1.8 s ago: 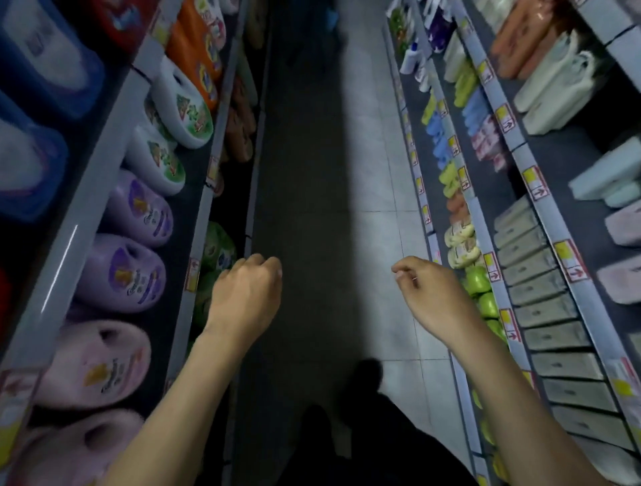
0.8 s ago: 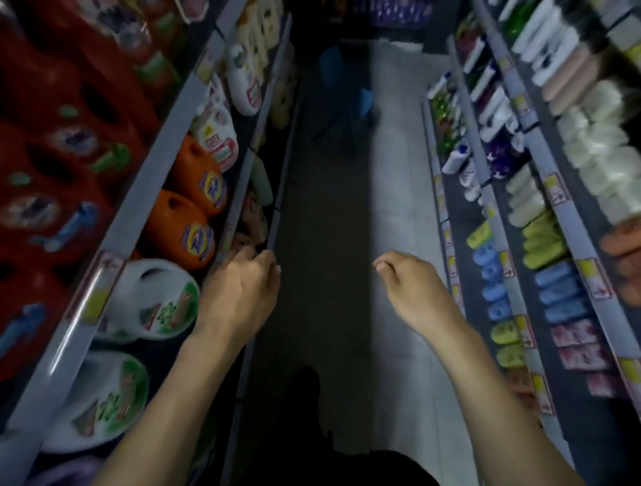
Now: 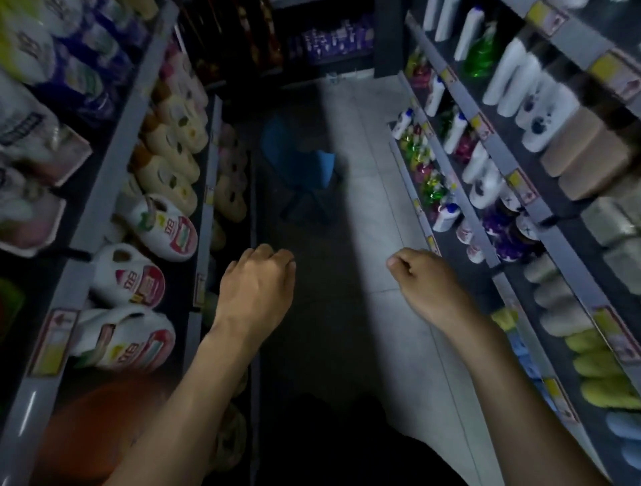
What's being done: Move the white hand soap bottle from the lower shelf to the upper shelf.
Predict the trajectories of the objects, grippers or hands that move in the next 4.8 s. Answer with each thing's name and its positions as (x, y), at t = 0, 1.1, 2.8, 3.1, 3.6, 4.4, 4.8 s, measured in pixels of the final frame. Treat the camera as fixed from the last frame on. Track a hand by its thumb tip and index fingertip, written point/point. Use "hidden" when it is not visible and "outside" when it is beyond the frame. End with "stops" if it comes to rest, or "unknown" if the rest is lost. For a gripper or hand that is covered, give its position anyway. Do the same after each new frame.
left hand: (285, 264)/(285, 266) (344, 34)/(342, 38) (403, 118)/(402, 119) (389, 90)/(392, 90) (397, 68)/(396, 73) (414, 10)/(420, 6) (419, 1)/outside
right hand: (392, 258)/(392, 272) (401, 32)/(394, 44) (406, 128)/(408, 132) (398, 101)/(402, 104) (404, 79)/(405, 82) (410, 22)/(418, 15) (422, 16)/(435, 8)

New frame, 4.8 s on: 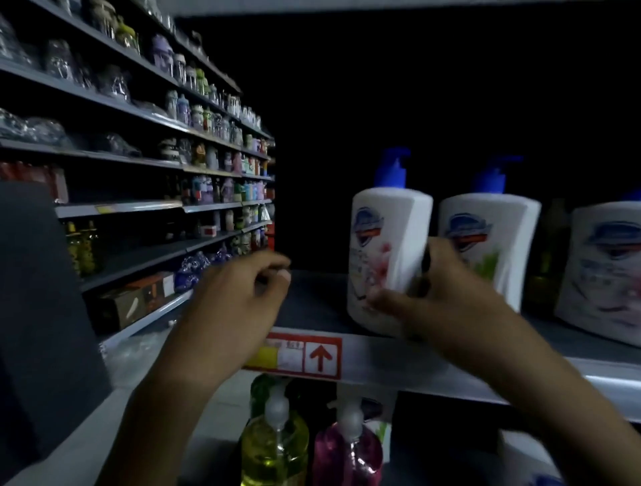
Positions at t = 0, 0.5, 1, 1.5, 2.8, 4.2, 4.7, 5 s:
white pump soap bottle with pink flower label: (387, 256) (290, 245) (277, 241) (271, 224) stops
white pump soap bottle with green aloe label: (488, 246) (488, 246) (488, 246) (488, 246) (296, 223) (268, 242) (265, 252) (262, 253)
left hand: (285, 262)/(296, 249) (215, 267)/(230, 249) (223, 269)/(236, 243) (341, 257)/(349, 218) (267, 263)/(258, 204) (239, 264)/(235, 215) (236, 272)/(224, 222) (229, 282)/(241, 248)
right hand: (366, 295)/(401, 255) (272, 286)/(277, 247) (257, 274)/(262, 255) (461, 281)/(502, 239) (299, 267)/(317, 211) (256, 291)/(272, 222) (246, 309)/(284, 199) (245, 313)/(293, 195)

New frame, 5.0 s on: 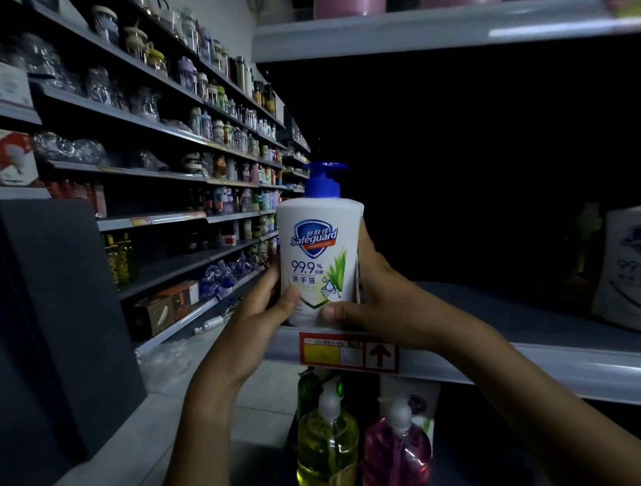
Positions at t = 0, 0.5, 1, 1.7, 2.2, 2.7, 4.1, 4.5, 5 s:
white pump soap bottle with pink flower label: outside outside outside outside (575, 388) (529, 238) (394, 253) (382, 244) (382, 244)
white pump soap bottle with pink flower label: (620, 267) (620, 267) (620, 267) (620, 267) (620, 267) (620, 267) (620, 267) (620, 267) (638, 266)
left hand: (302, 284)/(304, 254) (306, 285)/(312, 262) outside outside/(533, 452) unknown
right hand: (314, 312)/(349, 205) (315, 308)/(339, 228) (580, 452)/(558, 444) outside/(610, 481) unknown

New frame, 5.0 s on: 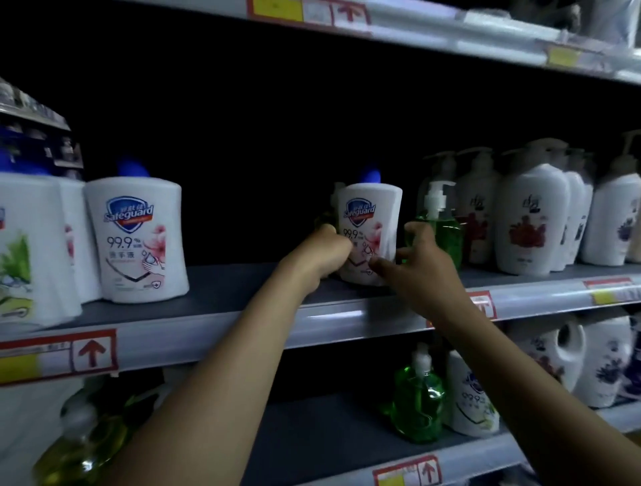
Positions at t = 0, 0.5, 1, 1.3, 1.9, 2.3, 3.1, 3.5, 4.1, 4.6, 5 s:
white pump soap bottle with pink flower label: (368, 233) (342, 230) (179, 236) (143, 242) (114, 244) (119, 287) stops
clear pink pump soap bottle: (155, 454) (155, 454) (155, 454) (155, 454) (155, 454) (155, 454) (168, 458) (268, 427) (296, 425) (332, 405) (332, 405)
clear yellow pump soap bottle: (78, 456) (78, 456) (78, 456) (78, 456) (78, 456) (78, 456) (78, 456) (78, 456) (78, 456) (86, 473) (155, 454)
left hand: (350, 250)/(351, 240) (320, 232)/(312, 215) (144, 267)/(99, 197) (122, 271)/(71, 209) (29, 315)/outside (9, 459)/(3, 433) outside/(141, 428) (231, 449)/(240, 398) (181, 439)/(197, 412) (64, 483)/(73, 456) (145, 485)/(139, 443)
right hand: (369, 261)/(399, 229) (343, 265)/(364, 229) (204, 282)/(213, 234) (169, 284)/(177, 237) (114, 281)/(150, 233) (228, 407)/(219, 393) outside/(184, 406) (257, 450)/(284, 381) (298, 426)/(305, 367) outside/(142, 418) (160, 483)/(175, 414)

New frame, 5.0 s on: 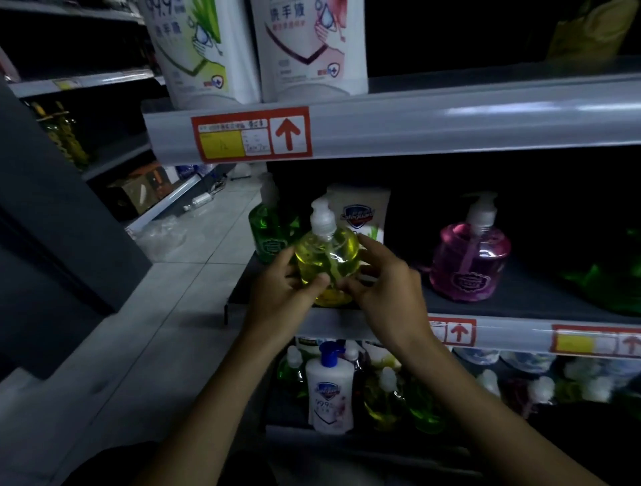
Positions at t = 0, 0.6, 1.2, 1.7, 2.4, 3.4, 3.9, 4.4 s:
clear yellow pump soap bottle: (327, 262) (459, 264) (474, 265) stops
clear green pump soap bottle: (274, 230) (274, 230) (278, 232) (270, 250) (258, 263) stops
white pump soap bottle with green aloe label: (361, 214) (361, 214) (361, 214) (361, 214) (361, 214) (359, 225) (377, 253) (482, 187)
left hand: (328, 278)/(319, 247) (463, 284)/(452, 245) (252, 229)/(255, 217) (246, 242)/(250, 229) (219, 255)/(215, 228) (347, 233)/(344, 230) (366, 264)/(348, 240) (471, 219)/(443, 126)
right hand: (339, 281)/(348, 228) (476, 291)/(484, 246) (298, 256)/(294, 223) (281, 262)/(293, 228) (322, 278)/(316, 248) (367, 249)/(382, 228) (389, 266)/(407, 230) (472, 242)/(554, 134)

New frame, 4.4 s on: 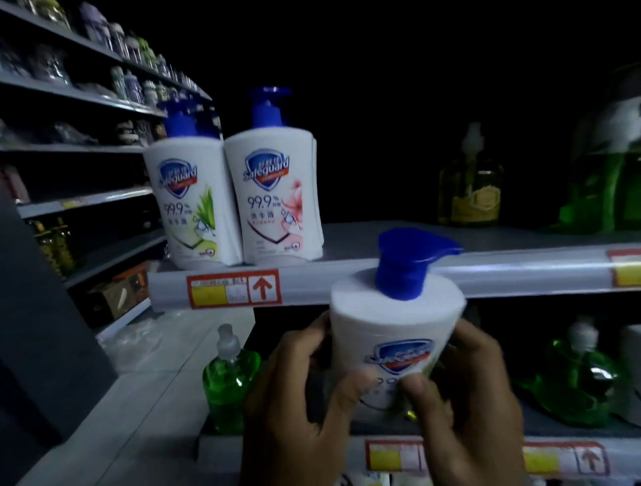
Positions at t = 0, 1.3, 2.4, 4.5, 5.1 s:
white pump soap bottle with green aloe label: (394, 346) (356, 181) hidden (325, 157) hidden
white pump soap bottle with pink flower label: outside outside outside (391, 152) (363, 184)
left hand: (385, 375)/(356, 314) (350, 257)/(352, 225) outside (375, 233)/(334, 156) (367, 264)/(342, 193)
right hand: (397, 383)/(426, 318) (359, 214)/(388, 133) outside (416, 127)/(430, 99) (383, 147)/(386, 137)

